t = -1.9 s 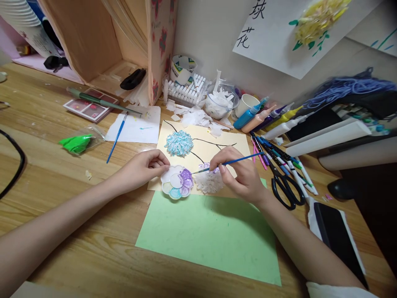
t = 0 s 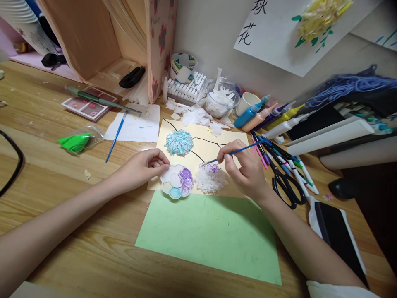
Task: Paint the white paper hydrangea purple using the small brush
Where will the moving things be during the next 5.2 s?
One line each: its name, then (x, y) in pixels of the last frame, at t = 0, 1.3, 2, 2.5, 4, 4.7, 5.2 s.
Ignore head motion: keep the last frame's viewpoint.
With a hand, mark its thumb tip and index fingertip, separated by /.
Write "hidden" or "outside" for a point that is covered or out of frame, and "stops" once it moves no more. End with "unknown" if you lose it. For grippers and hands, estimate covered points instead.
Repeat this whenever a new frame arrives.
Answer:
small blue paintbrush: (232, 153) (242, 147) (242, 149) (236, 150) (255, 151) (229, 165) (255, 150)
right hand: (225, 155)/(220, 162) (232, 149)/(225, 157) (231, 151)/(224, 158) (227, 152)/(223, 159) (238, 153)/(227, 160) (216, 168)/(206, 173) (244, 151)/(232, 159)

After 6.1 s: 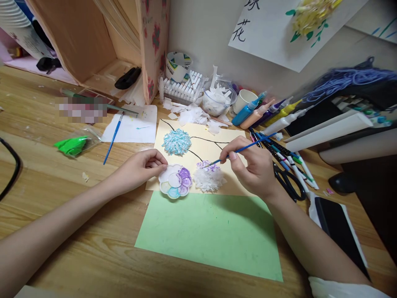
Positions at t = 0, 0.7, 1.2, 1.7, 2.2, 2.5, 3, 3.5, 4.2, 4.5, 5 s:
small blue paintbrush: (238, 151) (237, 150) (235, 150) (237, 150) (221, 166) (240, 154) (232, 153) (233, 153) (232, 153) (234, 151) (232, 155)
right hand: (232, 152)/(224, 161) (229, 151)/(222, 161) (227, 151)/(220, 160) (228, 151)/(220, 160) (211, 169)/(202, 173) (227, 156)/(217, 162) (223, 155)/(217, 161) (225, 155)/(217, 162) (225, 156)/(217, 162) (227, 154)/(219, 161) (228, 154)/(219, 164)

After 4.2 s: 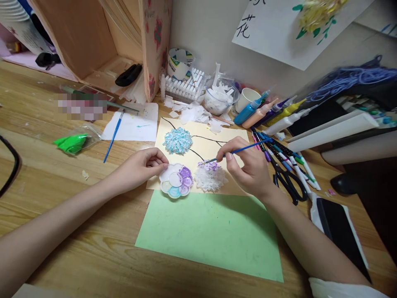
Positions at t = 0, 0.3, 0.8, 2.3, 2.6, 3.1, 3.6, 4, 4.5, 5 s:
small blue paintbrush: (235, 152) (237, 151) (235, 154) (263, 173) (260, 175) (257, 174) (258, 174) (257, 201) (226, 208) (269, 176)
right hand: (227, 155)/(220, 161) (230, 154)/(222, 160) (231, 154)/(221, 163) (268, 171)/(260, 171) (261, 171)/(255, 172) (260, 171)/(255, 173) (259, 171)/(255, 172) (251, 201)/(236, 193) (224, 209)/(211, 197) (270, 174)/(267, 176)

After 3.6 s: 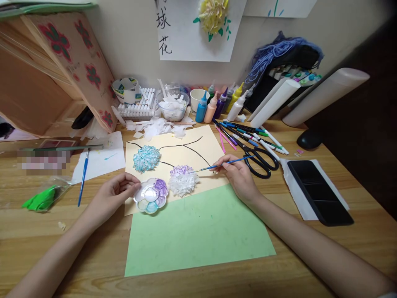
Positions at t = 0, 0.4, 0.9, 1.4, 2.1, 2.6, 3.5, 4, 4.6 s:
small blue paintbrush: (221, 165) (217, 193) (197, 209) (230, 164) (226, 164) (226, 164) (227, 165) (227, 166) (209, 208)
right hand: (221, 162)/(219, 165) (213, 194)/(199, 192) (198, 210)/(181, 203) (230, 162)/(227, 165) (225, 162)/(222, 166) (225, 162)/(222, 164) (224, 163)/(220, 165) (224, 164)/(220, 167) (205, 209)/(191, 205)

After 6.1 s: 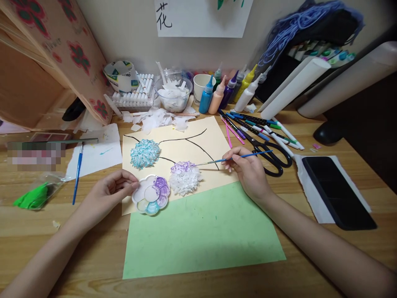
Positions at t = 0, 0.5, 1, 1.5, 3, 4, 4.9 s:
small blue paintbrush: (233, 158) (233, 158) (233, 158) (234, 159) (238, 159) (201, 212) (250, 161)
right hand: (231, 155)/(227, 159) (231, 155)/(227, 158) (231, 155)/(228, 159) (234, 154)/(230, 158) (235, 154)/(231, 161) (198, 212)/(183, 205) (241, 159)/(239, 162)

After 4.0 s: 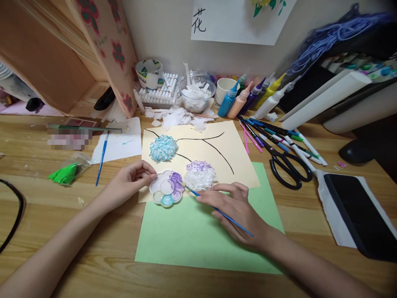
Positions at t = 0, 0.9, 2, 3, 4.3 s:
small blue paintbrush: (217, 210) (271, 168) (263, 171) (260, 168) (216, 204)
right hand: (213, 210)/(199, 201) (261, 164)/(259, 167) (256, 167)/(249, 172) (254, 164)/(246, 170) (210, 204)/(194, 194)

